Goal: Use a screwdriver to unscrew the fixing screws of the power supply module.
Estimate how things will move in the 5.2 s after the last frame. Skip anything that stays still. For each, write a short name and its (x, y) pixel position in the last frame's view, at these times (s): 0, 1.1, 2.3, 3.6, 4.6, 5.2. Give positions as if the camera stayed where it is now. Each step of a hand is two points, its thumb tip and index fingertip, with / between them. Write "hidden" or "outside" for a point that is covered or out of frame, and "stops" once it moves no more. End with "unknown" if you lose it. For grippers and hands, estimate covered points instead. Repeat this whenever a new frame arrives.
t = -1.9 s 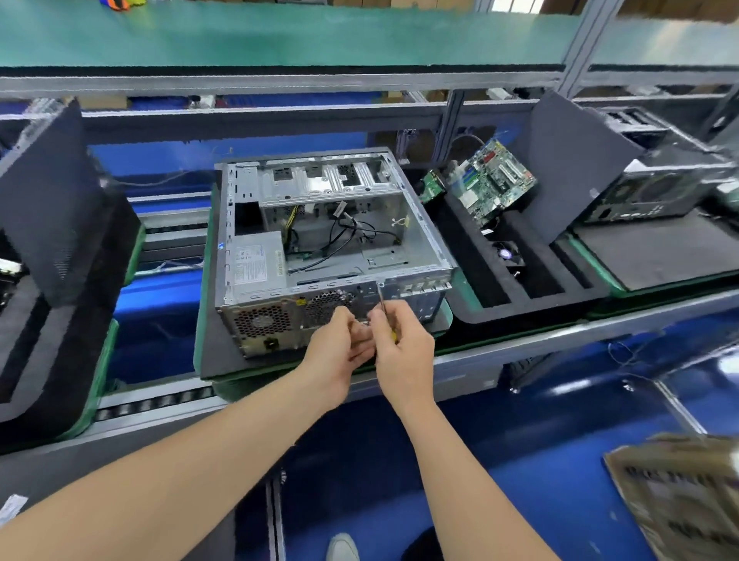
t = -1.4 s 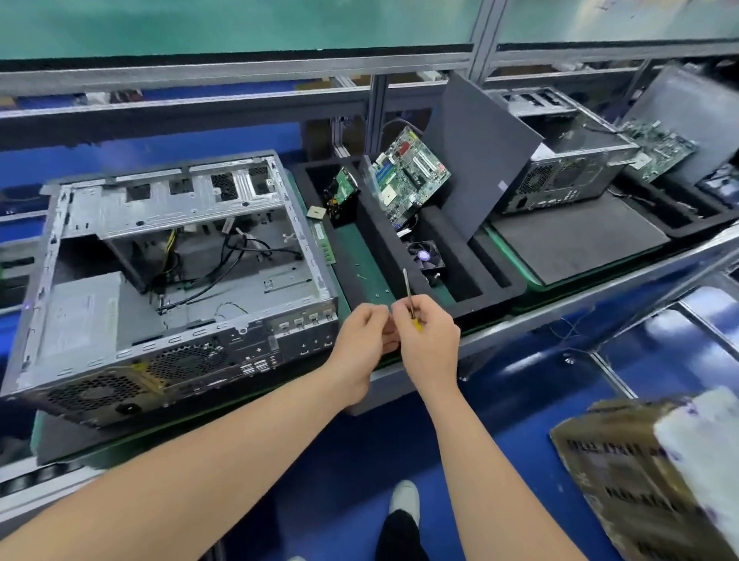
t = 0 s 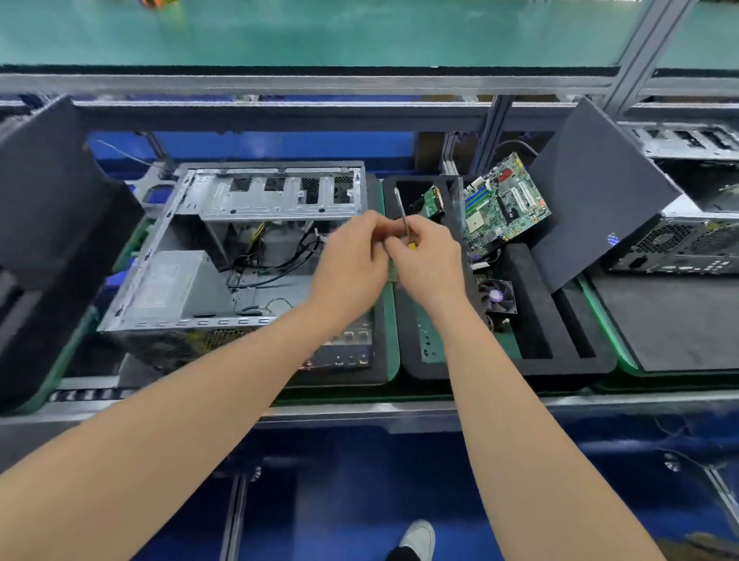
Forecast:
yellow and black screwdriver: (408, 234) (220, 296) (159, 451) (156, 449) (158, 444) (165, 438)
left hand: (373, 249)/(396, 231) (186, 294)/(182, 261) (160, 400)/(178, 389) (158, 402)/(173, 384) (158, 398)/(171, 384) (164, 399)/(177, 384)
right hand: (394, 243)/(389, 245) (191, 328)/(216, 319) (153, 420)/(141, 432) (148, 419)/(137, 430) (144, 420)/(137, 435) (153, 413)/(149, 431)

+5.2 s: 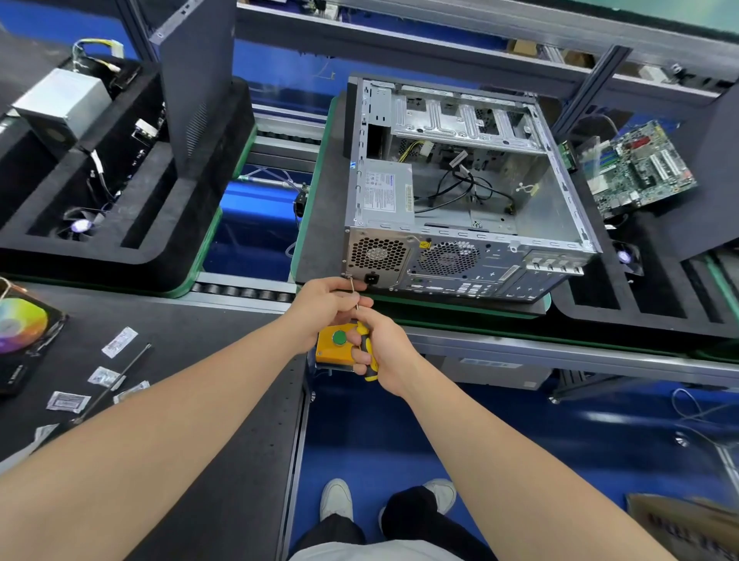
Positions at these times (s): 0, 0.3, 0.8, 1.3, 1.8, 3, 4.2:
yellow and black screwdriver: (363, 332) (363, 332) (344, 337) (352, 330) (357, 327) stops
left hand: (356, 298)/(363, 287) (355, 298)/(361, 286) (345, 298)/(362, 286) (350, 296)/(363, 289) (350, 296)/(366, 287) (405, 184)/(406, 162) (404, 184)/(405, 161)
right hand: (353, 308)/(345, 324) (354, 307)/(346, 325) (339, 319)/(326, 328) (347, 312)/(336, 325) (352, 313)/(340, 330) (355, 307)/(343, 318) (346, 310)/(337, 314)

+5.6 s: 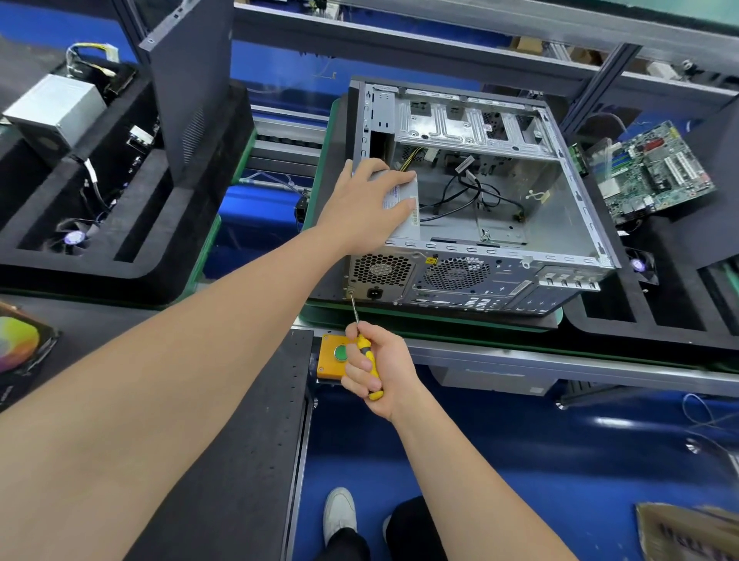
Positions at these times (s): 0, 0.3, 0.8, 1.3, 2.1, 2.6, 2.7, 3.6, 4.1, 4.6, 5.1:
yellow and black screwdriver: (365, 347) (359, 335) (360, 351) (358, 346) (359, 347) (364, 347) (363, 347) (362, 337) (359, 340) (356, 343) (355, 327)
left hand: (409, 195)/(409, 172) (409, 196)/(409, 172) (426, 181)/(380, 193) (430, 184)/(376, 200) stops
right hand: (354, 333)/(348, 342) (362, 333)/(359, 346) (358, 347)/(345, 354) (351, 335)/(342, 344) (365, 344)/(338, 351) (353, 328)/(349, 337) (352, 327)/(345, 333) (367, 338)/(348, 354) unknown

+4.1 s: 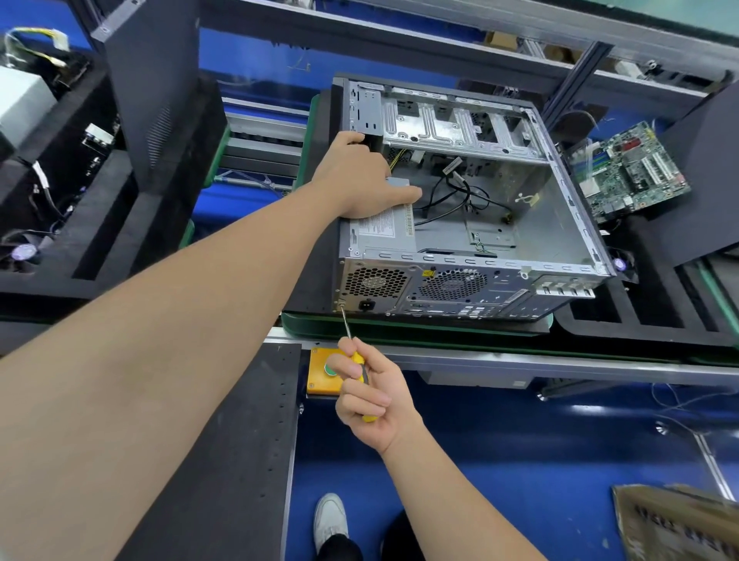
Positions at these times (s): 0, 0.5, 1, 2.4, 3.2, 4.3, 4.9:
yellow and black screwdriver: (352, 357) (349, 360) (348, 343) (348, 342) (357, 364) (352, 369) (363, 367)

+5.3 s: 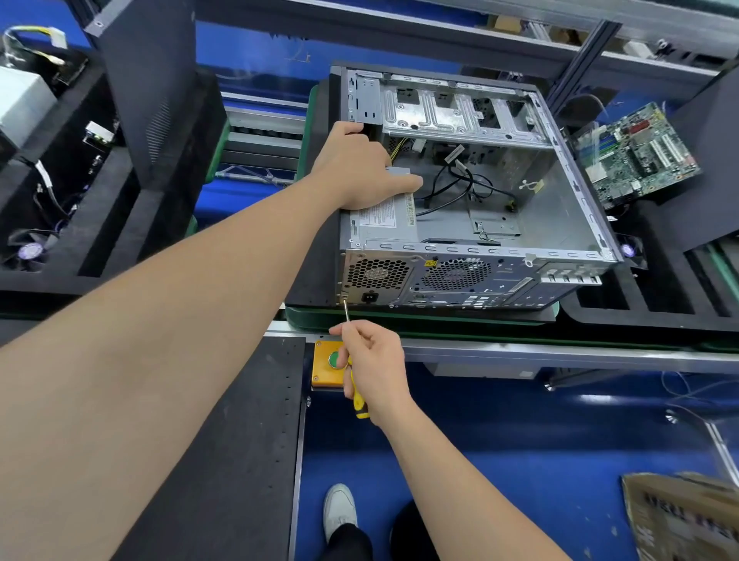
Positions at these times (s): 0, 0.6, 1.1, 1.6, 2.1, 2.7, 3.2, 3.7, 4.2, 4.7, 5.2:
left hand: (422, 176)/(367, 196) (383, 149)/(398, 160) (324, 316)/(332, 325) (351, 309)/(356, 312) (348, 309)/(356, 306) (353, 305)/(358, 306) (350, 307)/(359, 306) (355, 307)/(359, 305) (353, 307)/(360, 308) (346, 302)/(356, 306) (353, 310)/(360, 309)
right hand: (351, 329)/(332, 337) (349, 322)/(336, 339) (351, 329)/(335, 341) (353, 333)/(341, 349) (355, 338)/(342, 356) (356, 328)/(339, 347) (347, 333)/(335, 344) (354, 333)/(354, 330) (354, 334)/(341, 343) (358, 341)/(344, 363) (361, 341)/(348, 360)

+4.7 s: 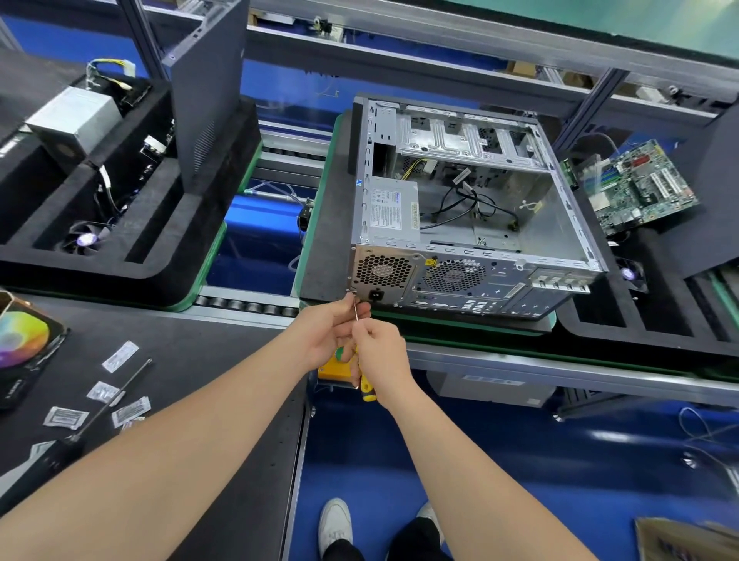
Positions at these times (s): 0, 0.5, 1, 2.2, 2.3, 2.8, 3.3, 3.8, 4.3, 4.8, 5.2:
yellow and black screwdriver: (361, 349) (364, 349) (501, 352) (640, 296) (651, 271) (564, 214) (433, 313) (407, 360) (406, 359) (406, 357) (401, 355)
left hand: (354, 297)/(363, 302) (360, 305)/(366, 306) (470, 329)/(473, 335) (612, 281)/(613, 276) (630, 253)/(639, 249) (535, 188)/(555, 185) (422, 230)/(423, 210) (372, 285)/(345, 282) (403, 325)/(405, 318) (397, 323)/(403, 317) (395, 328)/(405, 320)
right hand: (362, 332)/(348, 351) (365, 333)/(352, 349) (487, 331)/(486, 347) (638, 285)/(624, 281) (645, 266)/(636, 261) (570, 197)/(552, 191) (429, 287)/(415, 288) (398, 345)/(388, 353) (406, 338)/(392, 351) (404, 337)/(391, 348) (399, 336)/(388, 346)

